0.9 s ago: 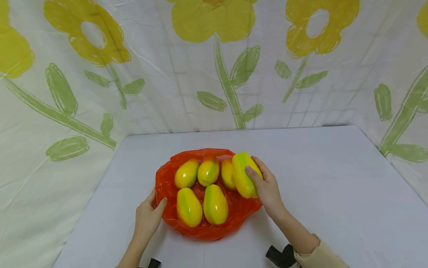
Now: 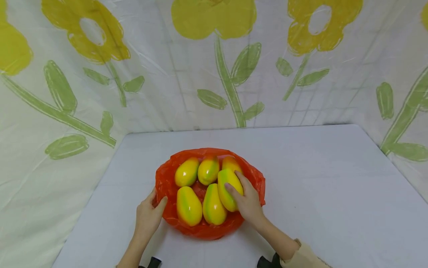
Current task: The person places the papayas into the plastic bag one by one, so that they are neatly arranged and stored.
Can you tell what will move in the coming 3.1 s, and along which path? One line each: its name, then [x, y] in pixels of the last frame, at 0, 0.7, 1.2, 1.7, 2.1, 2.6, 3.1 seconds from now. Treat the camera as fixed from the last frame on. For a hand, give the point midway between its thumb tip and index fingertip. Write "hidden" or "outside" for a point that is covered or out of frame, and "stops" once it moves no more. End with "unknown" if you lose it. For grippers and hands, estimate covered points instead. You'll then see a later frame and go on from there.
yellow-green papaya: [230, 189] [236, 197] [236, 194] [232, 187] [231, 187] [230, 188] hidden
right hand: [228, 177] [233, 184] [233, 180] [229, 174] stops

